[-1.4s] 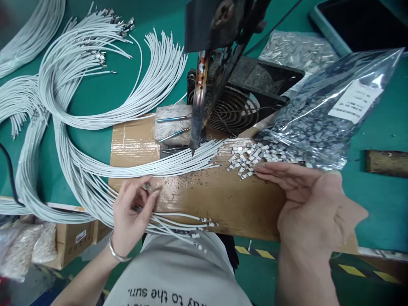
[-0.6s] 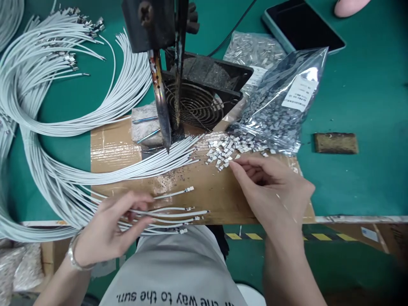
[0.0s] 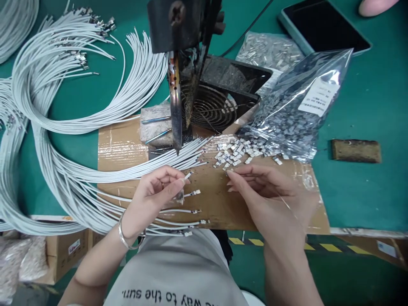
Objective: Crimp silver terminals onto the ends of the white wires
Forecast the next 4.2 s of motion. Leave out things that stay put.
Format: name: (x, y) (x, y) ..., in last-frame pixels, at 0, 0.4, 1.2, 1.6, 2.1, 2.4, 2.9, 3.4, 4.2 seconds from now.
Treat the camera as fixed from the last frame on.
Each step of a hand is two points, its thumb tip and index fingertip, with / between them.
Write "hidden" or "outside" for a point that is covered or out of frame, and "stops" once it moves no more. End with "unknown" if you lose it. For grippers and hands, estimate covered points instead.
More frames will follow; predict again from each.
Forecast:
thin solder wire: (284, 201) (243, 208) (249, 208) (243, 205) (242, 212) (240, 207) (241, 208) (240, 204) (230, 208)
white wire: (172, 184) (172, 187) (174, 190) (173, 188) (172, 189) (171, 190) (169, 194) (170, 196) (168, 185)
small silver terminal: (228, 172) (192, 180) (191, 184) (190, 183) (190, 185) (190, 185) (189, 194) (192, 188) (189, 181)
left hand: (186, 179)/(185, 184) (186, 177)/(188, 189) (191, 182)/(185, 197) (190, 181)/(180, 191) (189, 183)/(179, 192) (189, 185)/(178, 192) (190, 190)/(182, 201) (187, 187)/(184, 203) (187, 178)/(185, 183)
right hand: (226, 170)/(233, 172) (195, 180)/(192, 182) (195, 184)/(194, 183) (194, 184)/(191, 179) (195, 186)/(188, 181) (194, 187)/(190, 184) (193, 194)/(191, 201) (194, 190)/(193, 196) (194, 187)/(186, 180)

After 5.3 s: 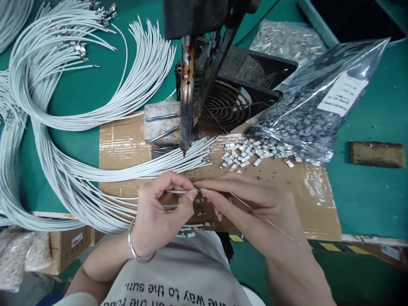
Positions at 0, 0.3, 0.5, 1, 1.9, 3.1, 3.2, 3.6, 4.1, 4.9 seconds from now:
thin solder wire: (268, 221) (261, 225) (247, 208) (251, 217) (256, 209) (232, 197) (233, 201) (237, 202) (238, 196) (240, 195)
white wire: (175, 192) (176, 192) (175, 192) (170, 187) (171, 189) (169, 181) (166, 178) (161, 170) (161, 165) (160, 163)
small silver terminal: (197, 190) (197, 192) (197, 192) (192, 184) (197, 184) (195, 176) (194, 174) (187, 161) (188, 157) (189, 154)
left hand: (192, 190)/(192, 194) (192, 192)/(193, 196) (193, 190)/(191, 194) (186, 186)/(186, 188) (188, 185)/(187, 190) (187, 180)/(184, 183) (184, 177)/(182, 180) (181, 166)/(177, 169) (180, 160)/(177, 163) (182, 159)/(177, 159)
right hand: (204, 189)/(194, 187) (210, 194)/(195, 193) (217, 188)/(202, 187) (202, 191)/(197, 192) (201, 180)/(200, 182) (233, 175)/(213, 161) (230, 175)/(220, 175) (202, 176)/(208, 184) (206, 167)/(211, 179) (204, 168)/(211, 179)

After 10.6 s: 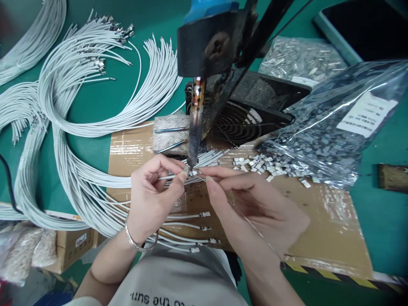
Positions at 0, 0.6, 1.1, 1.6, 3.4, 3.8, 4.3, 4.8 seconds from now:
thin solder wire: (246, 218) (247, 219) (247, 220) (247, 230) (359, 235) (369, 265) (339, 272) (346, 272)
white wire: (166, 178) (166, 177) (168, 179) (174, 204) hidden hidden hidden hidden
white wire: hidden hidden hidden hidden (144, 186) (139, 194) (181, 229) (174, 215)
small silver terminal: (195, 172) (196, 171) (195, 173) (199, 195) hidden hidden hidden hidden
small silver terminal: hidden hidden hidden hidden hidden hidden (271, 188) (277, 197)
left hand: (186, 173)/(183, 178) (187, 173)/(184, 177) (188, 177)/(185, 179) (189, 197)/(189, 201) (134, 190)/(134, 186) (128, 199)/(130, 201) (202, 226)/(201, 234) (196, 210)/(192, 213)
right hand: (211, 179)/(212, 194) (207, 177)/(209, 190) (211, 179)/(213, 193) (206, 186)/(205, 200) outside/(323, 222) (331, 198)/(294, 200) (274, 191)/(271, 187) (276, 196)/(276, 193)

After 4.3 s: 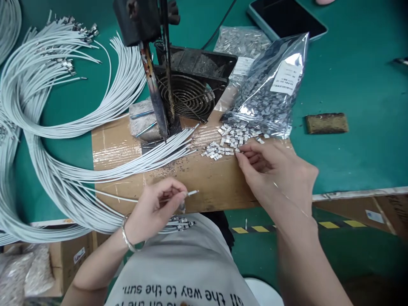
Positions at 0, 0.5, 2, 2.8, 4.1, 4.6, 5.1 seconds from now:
thin solder wire: (288, 199) (287, 192) (231, 192) (234, 198) (215, 204) (224, 192) (232, 187)
white wire: (169, 200) (160, 188) (164, 192) (164, 193) (160, 190) (160, 188) (160, 187)
small silver terminal: (237, 151) (239, 154) (185, 186) (187, 187) (183, 175) (182, 176) (185, 173)
left hand: (186, 192)/(187, 200) (177, 178)/(176, 184) (181, 187)/(181, 195) (186, 188)/(179, 194) (184, 172)/(180, 181) (181, 172)/(177, 180) (179, 173)/(177, 178)
right hand: (239, 153)/(237, 150) (238, 152)/(239, 152) (184, 185)/(184, 187) (190, 188)/(188, 196) (187, 182)/(180, 180) (185, 179)/(181, 176) (190, 172)/(188, 173)

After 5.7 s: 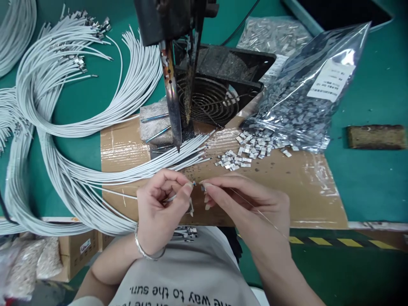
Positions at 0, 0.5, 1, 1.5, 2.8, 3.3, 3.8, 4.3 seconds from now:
thin solder wire: (256, 211) (250, 217) (242, 224) (259, 207) (247, 205) (239, 196) (231, 192) (228, 187)
white wire: (170, 199) (170, 198) (171, 198) (172, 198) (171, 193) (163, 177) (161, 172) (159, 167)
small silver terminal: (198, 184) (196, 184) (197, 183) (200, 182) (199, 183) (185, 164) (183, 157) (182, 153)
left hand: (190, 183)/(188, 189) (193, 184)/(189, 187) (194, 184)/(189, 186) (191, 184)/(190, 191) (193, 184)/(188, 188) (182, 167)/(177, 172) (180, 160)/(175, 164) (177, 154)/(173, 158)
right hand: (204, 184)/(203, 187) (202, 187)/(197, 187) (209, 188)/(201, 186) (206, 178)/(205, 182) (209, 176)/(198, 174) (216, 169)/(216, 183) (197, 171)/(201, 174) (195, 163)/(201, 169)

